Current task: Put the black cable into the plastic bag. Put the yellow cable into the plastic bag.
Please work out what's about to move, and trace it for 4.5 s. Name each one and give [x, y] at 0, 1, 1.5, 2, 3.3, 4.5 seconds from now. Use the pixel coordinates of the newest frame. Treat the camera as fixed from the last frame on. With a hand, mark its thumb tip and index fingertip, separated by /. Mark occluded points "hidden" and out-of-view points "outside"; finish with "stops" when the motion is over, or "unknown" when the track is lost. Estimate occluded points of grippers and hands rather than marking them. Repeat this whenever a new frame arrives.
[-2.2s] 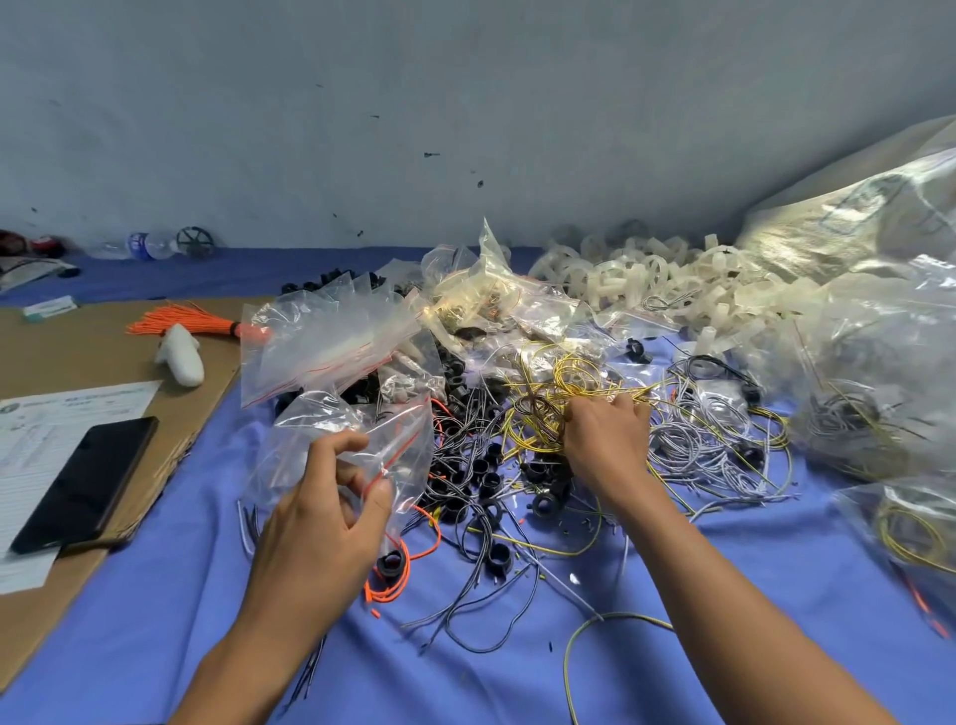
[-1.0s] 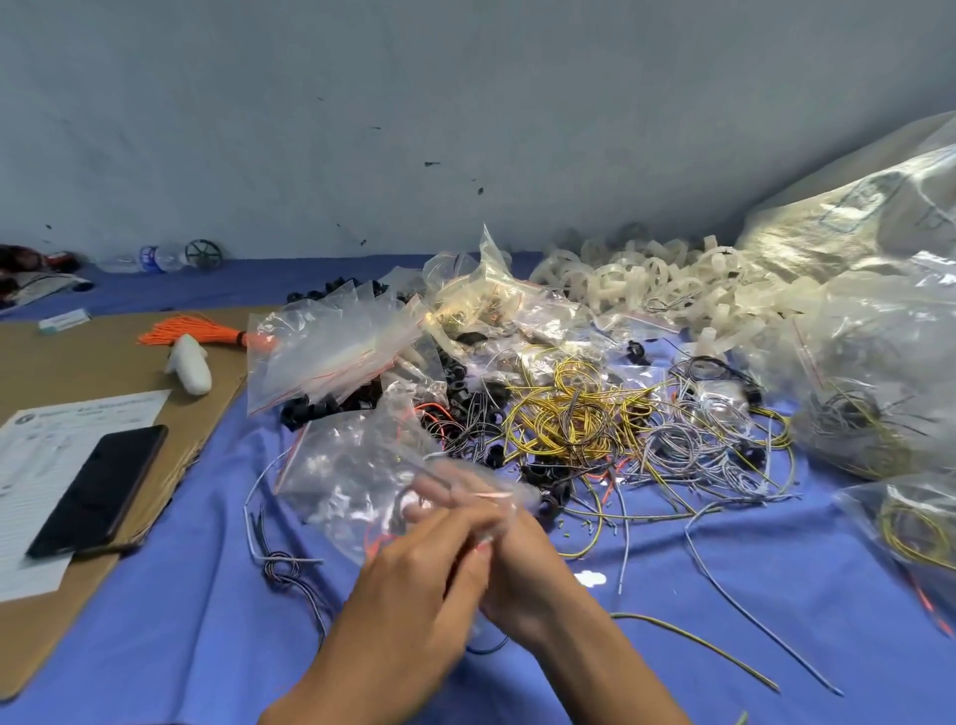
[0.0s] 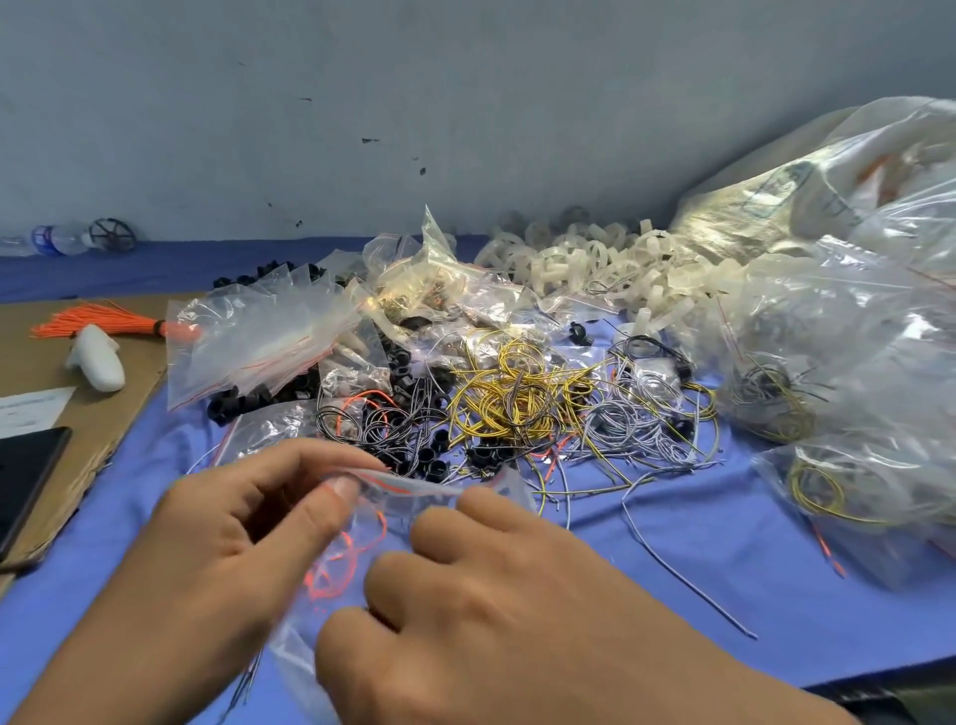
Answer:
clear zip bag with red seal: [366, 546] [389, 477] [401, 472] [419, 491] [378, 491] [422, 514]
coiled black cable: hidden [389, 465] [401, 469] hidden [355, 482] hidden
coiled gray cable: hidden [628, 388] [610, 396] [480, 489] [359, 526] [411, 523]
coiled yellow cable: hidden hidden hidden hidden [510, 388] [590, 246]
left hand: [378, 500]/[383, 463] [341, 465]/[345, 429] [355, 470]/[360, 422] [390, 491]/[389, 437] [317, 471]/[330, 424] [395, 528]/[396, 456]
right hand: [397, 589]/[430, 616] [639, 368]/[640, 377] [640, 397]/[621, 382] [513, 468]/[487, 449] [512, 412]/[506, 405] [619, 299]/[621, 293]

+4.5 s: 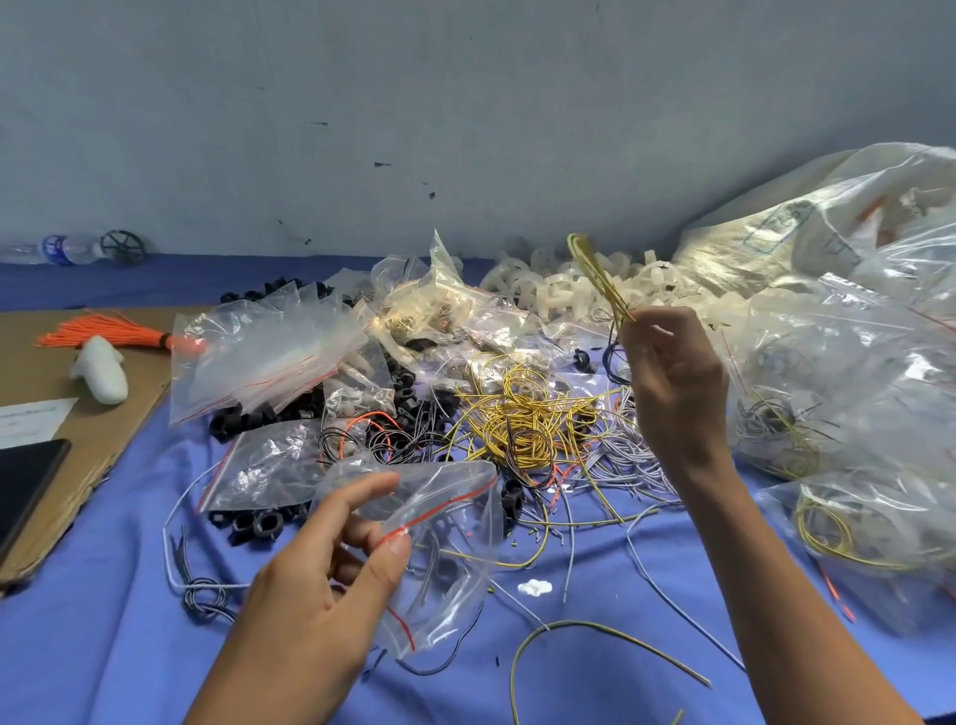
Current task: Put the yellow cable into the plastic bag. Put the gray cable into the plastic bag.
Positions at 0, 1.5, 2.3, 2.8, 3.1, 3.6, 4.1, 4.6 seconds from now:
clear zip bag with red seal: [429, 546] [428, 616] [428, 616] [414, 559] [423, 565] [377, 573] [386, 578] [395, 574]
coiled black cable: hidden hidden hidden [334, 572] [338, 584] [290, 584] [304, 578] [307, 580]
coiled gray cable: [418, 556] [376, 568] [371, 568] [369, 568] [377, 574] [321, 574] [334, 572] [338, 572]
coiled yellow cable: [600, 280] [408, 445] [495, 524] [619, 619] [525, 669] [331, 564] [336, 578] [340, 579]
black plastic ring: hidden hidden hidden hidden hidden hidden [476, 508] [504, 507]
left hand: [402, 560]/[405, 485] [404, 442]/[424, 445] [439, 467]/[477, 497] [485, 628]/[482, 585] [511, 638]/[519, 593] [472, 623]/[487, 573] [459, 643]/[472, 591] [444, 655]/[458, 592]
right hand: [629, 332]/[630, 326] [492, 500]/[473, 562] [534, 571]/[520, 464] [659, 650]/[640, 560] [488, 660]/[474, 599] [373, 556]/[362, 515] [576, 554]/[539, 553] [526, 514]/[521, 499]

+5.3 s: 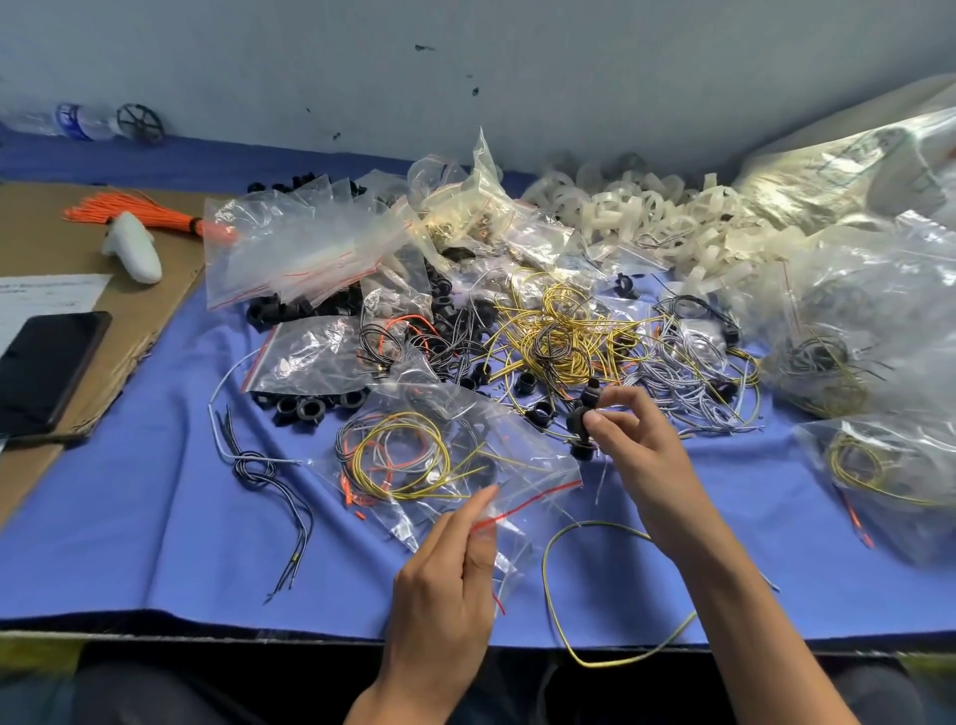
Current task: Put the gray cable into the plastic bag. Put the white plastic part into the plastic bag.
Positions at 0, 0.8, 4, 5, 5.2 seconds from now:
black plastic ring: [583, 422] [516, 540] hidden hidden hidden
white plastic wheel parts: hidden hidden hidden [539, 538] [571, 522]
right hand: [585, 415]/[591, 407] [513, 568]/[515, 550] unknown

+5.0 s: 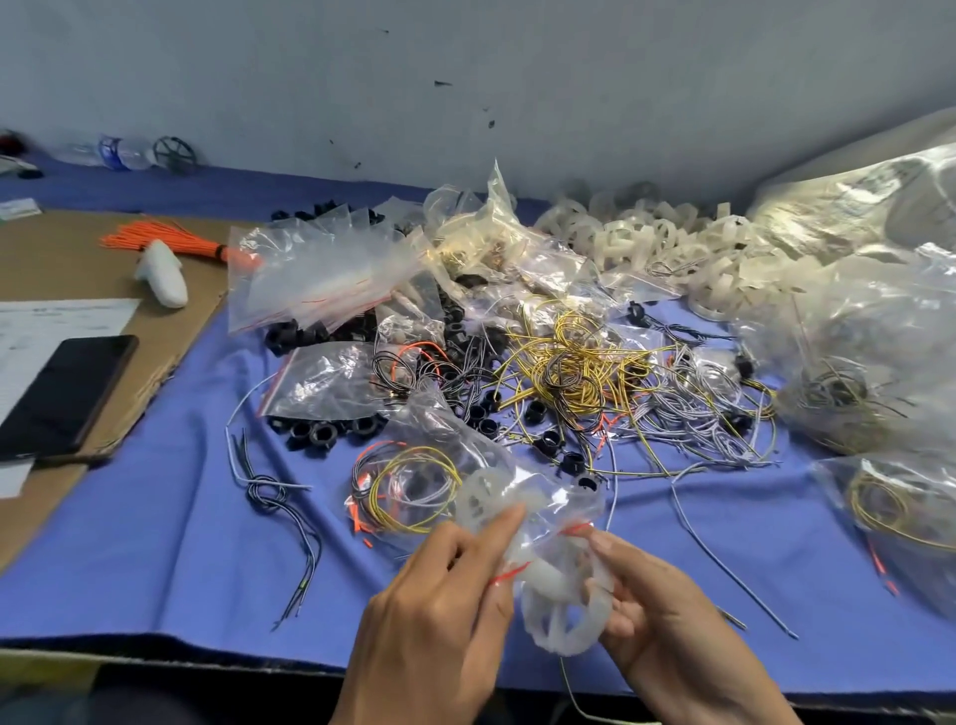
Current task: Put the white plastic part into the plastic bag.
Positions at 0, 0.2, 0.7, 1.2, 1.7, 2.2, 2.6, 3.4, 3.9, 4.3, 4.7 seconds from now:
clear zip bag with red seal: [460, 481] [465, 491] [463, 498] [454, 506] [460, 504] [450, 515] [423, 511] [495, 510] [449, 466] [439, 472] [436, 469]
coiled yellow cable: [411, 489] [408, 491] [398, 507] [374, 509] [377, 511] [358, 510] [350, 499] [372, 503] [388, 506] [388, 514] [381, 519]
white plastic wheel parts: [545, 576] [578, 561] [460, 512] [436, 517] [437, 524] [424, 507] [423, 511] [490, 514] [467, 500] [447, 488] hidden
small zip bag of metal parts: [326, 381] [326, 381] [326, 381] [326, 381] [326, 381] [326, 381] [325, 368] [663, 453] [545, 493] [529, 474] [535, 478]
left hand: [509, 581]/[530, 501] [536, 594]/[547, 524] [565, 580]/[584, 571] [520, 567]/[537, 554] [554, 575]/[570, 568] [505, 559]/[511, 547] [499, 564]/[506, 550] [480, 446]/[482, 455] [511, 491]/[527, 466] [544, 519]/[564, 496] [531, 499]/[547, 473]
right hand: [580, 544]/[545, 532] [633, 545]/[594, 518] [503, 550]/[492, 521] [528, 591]/[481, 568] [552, 647]/[528, 631] [363, 356]/[365, 366] [384, 394]/[382, 405] [685, 495]/[609, 504] [490, 502]/[460, 487] [490, 526]/[463, 525] [491, 519]/[458, 540]

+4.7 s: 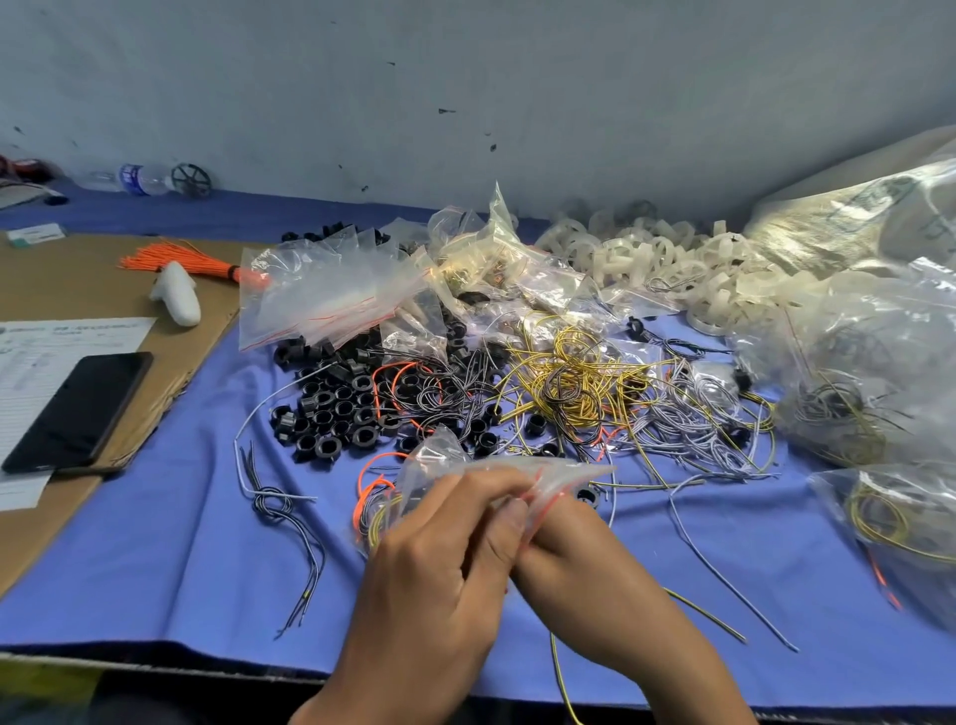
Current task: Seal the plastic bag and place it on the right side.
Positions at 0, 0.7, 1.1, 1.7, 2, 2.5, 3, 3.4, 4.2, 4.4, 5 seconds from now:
clear zip bag with red seal: [433, 475] [418, 478] [500, 533] [440, 479] [433, 523] [449, 455] [500, 438] [527, 486] [555, 512] [562, 511] [534, 496]
coiled yellow cable: [381, 523] [362, 532] [357, 520] [375, 596] [387, 647] [409, 562] [488, 524] [503, 587] [527, 609] [537, 602] [520, 594]
white plastic wheel parts: hidden hidden hidden [429, 527] [423, 585] [445, 517] [508, 483] [530, 549] [543, 590] [551, 592] [528, 589]
small zip bag of metal parts: [530, 486] [505, 462] [488, 467] [455, 475] [441, 542] [453, 475] [509, 445] [536, 513] [563, 526] [573, 524] [547, 505]
long single yellow wire: [675, 595] [675, 595] [675, 595] [675, 595] [675, 595] [675, 595] [675, 595] [675, 595] [675, 595] [617, 638] hidden
left hand: [523, 504]/[540, 479] [520, 487]/[540, 466] [498, 471]/[516, 454] [383, 495]/[408, 398] [379, 415]/[385, 332] [380, 327]/[382, 300] [385, 418]/[469, 412] [437, 446]/[424, 447] [452, 405]/[446, 396] [470, 395]/[462, 387] [431, 378]/[428, 378]
right hand: [488, 526]/[455, 545] [474, 514]/[460, 533] [495, 499]/[501, 494] [521, 418]/[492, 400] [546, 325]/[535, 338] [552, 338]/[538, 343] [595, 318]/[542, 313] [646, 343]/[609, 338] [763, 484]/[770, 493] outside/[585, 710] [746, 408]/[752, 399]

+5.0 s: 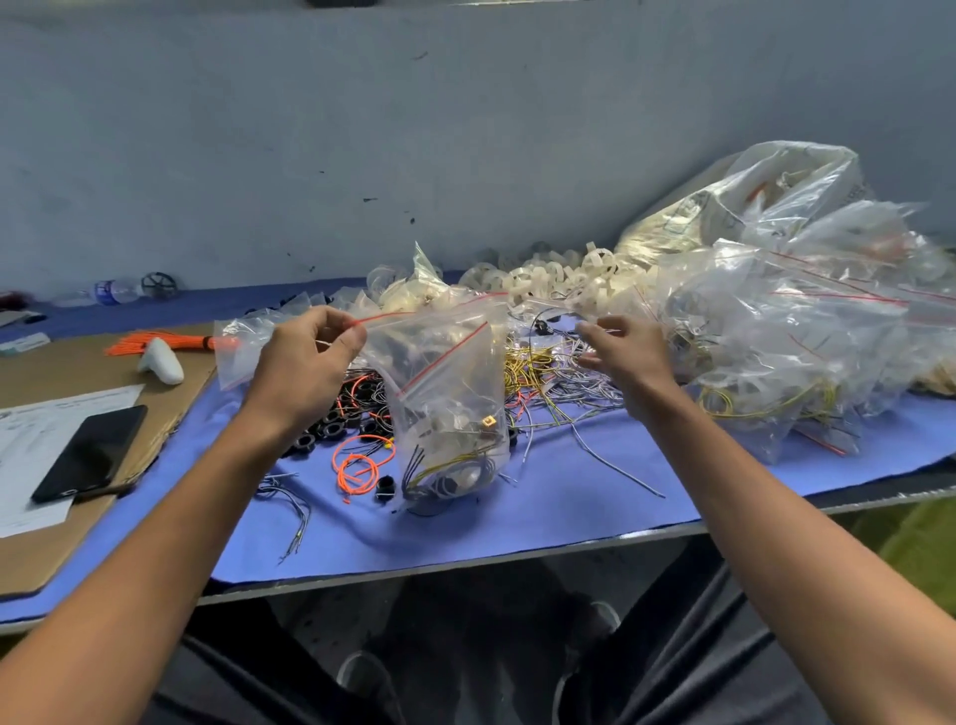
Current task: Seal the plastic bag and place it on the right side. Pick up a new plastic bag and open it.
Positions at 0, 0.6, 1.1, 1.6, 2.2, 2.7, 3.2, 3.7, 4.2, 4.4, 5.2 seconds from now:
clear zip bag with red seal: [445, 396] [448, 412] [452, 422] [449, 412] [422, 395] [428, 405] [628, 303] [731, 313] [758, 240] [724, 263] hidden
small zip bag of metal parts: [454, 401] [456, 415] [460, 419] [455, 418] [435, 403] hidden hidden hidden hidden hidden hidden
left hand: [362, 324]/[361, 329] [385, 320]/[384, 330] [380, 329]/[382, 340] [368, 338]/[366, 350] [319, 351]/[319, 359] [385, 351]/[388, 358] [360, 474]/[361, 476] [369, 503]/[368, 504] [370, 490]/[372, 504] [368, 490]/[372, 503] [281, 367]/[277, 347]
right hand: [576, 325]/[589, 327] [393, 313]/[390, 318] [376, 331]/[394, 333] [418, 335]/[420, 334] [572, 310]/[581, 311] [411, 491]/[438, 411] [597, 322]/[623, 327] [653, 365]/[701, 321] [735, 230]/[782, 224] [696, 275]/[727, 245] [565, 428]/[561, 422]

